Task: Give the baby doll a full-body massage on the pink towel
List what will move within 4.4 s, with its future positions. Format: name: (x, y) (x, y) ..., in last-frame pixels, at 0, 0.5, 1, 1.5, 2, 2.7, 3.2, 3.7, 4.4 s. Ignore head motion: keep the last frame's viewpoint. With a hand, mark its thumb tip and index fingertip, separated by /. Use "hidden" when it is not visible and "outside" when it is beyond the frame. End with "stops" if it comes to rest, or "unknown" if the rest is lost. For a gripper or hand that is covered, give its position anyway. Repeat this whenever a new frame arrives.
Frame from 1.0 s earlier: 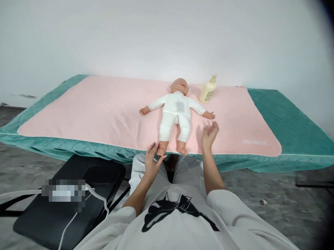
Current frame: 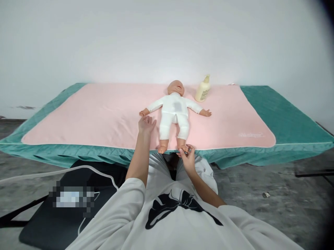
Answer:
left hand: (146, 117)/(146, 114) (142, 109)/(141, 107) (143, 100)/(140, 99) (163, 101)/(160, 97) (173, 112)/(171, 103) (151, 99)/(148, 98) unknown
right hand: (180, 149)/(186, 146) (187, 146)/(191, 143) (199, 139)/(206, 133) (190, 123)/(196, 115) (184, 116)/(191, 110) (190, 136)/(198, 126) (187, 148)/(187, 139) (188, 147)/(189, 139) (190, 124)/(189, 118)

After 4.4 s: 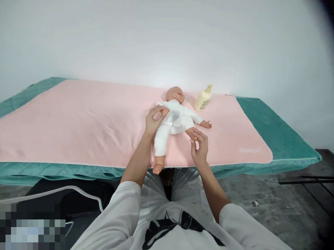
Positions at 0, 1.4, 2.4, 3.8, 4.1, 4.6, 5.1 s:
left hand: (166, 114)/(164, 108) (138, 108)/(136, 105) (136, 108)/(136, 111) (167, 119)/(167, 114) (166, 116)/(165, 111) (154, 110)/(149, 105) (139, 110)/(137, 108)
right hand: (193, 140)/(193, 134) (194, 151)/(198, 142) (191, 164)/(191, 157) (190, 134)/(192, 127) (192, 137)/(194, 130) (195, 154)/(198, 147) (192, 162)/(193, 155)

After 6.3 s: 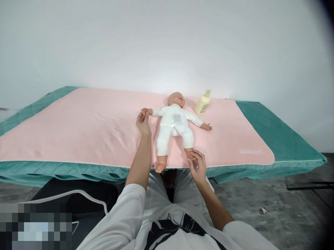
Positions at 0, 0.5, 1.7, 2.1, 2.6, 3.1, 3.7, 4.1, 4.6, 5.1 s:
left hand: (147, 113)/(145, 111) (158, 115)/(155, 111) (166, 120)/(164, 115) (156, 114)/(152, 109) (142, 114)/(140, 110) unknown
right hand: (191, 159)/(191, 153) (190, 159)/(191, 152) (190, 143)/(191, 136) (192, 148)/(195, 141) (192, 162)/(195, 155) (189, 165)/(191, 157) (197, 151)/(202, 144) (192, 139)/(195, 132) (190, 139)/(192, 132) (193, 148)/(195, 142)

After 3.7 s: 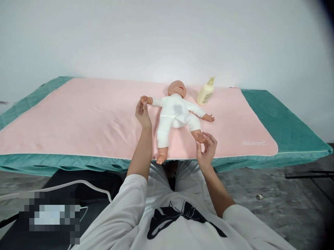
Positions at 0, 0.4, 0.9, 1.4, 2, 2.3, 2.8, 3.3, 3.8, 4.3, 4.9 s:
left hand: (145, 102)/(143, 98) (166, 109)/(163, 103) (170, 114)/(167, 107) (154, 103)/(153, 99) (134, 106)/(136, 102) (135, 105)/(137, 102) (139, 103)/(139, 100) (165, 110)/(161, 103) (164, 109)/(161, 102) (159, 106)/(156, 100) (137, 107)/(137, 103)
right hand: (198, 143)/(203, 136) (193, 131)/(196, 124) (191, 131)/(193, 124) (194, 140)/(196, 134) (193, 154)/(194, 149) (191, 157)/(192, 151) (191, 155)/(191, 149) (190, 145)/(191, 140) (188, 144)/(189, 139) (188, 147)/(189, 141) (190, 154)/(190, 149)

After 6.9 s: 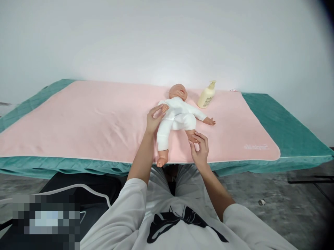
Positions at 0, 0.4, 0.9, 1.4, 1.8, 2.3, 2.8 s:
left hand: (166, 113)/(163, 106) (158, 108)/(156, 102) (146, 106)/(144, 101) unknown
right hand: (192, 141)/(192, 136) (194, 146)/(194, 140) (192, 156)/(194, 149) (191, 157)/(193, 151) (192, 158)/(193, 150) (192, 158)/(194, 150) (204, 135)/(203, 130)

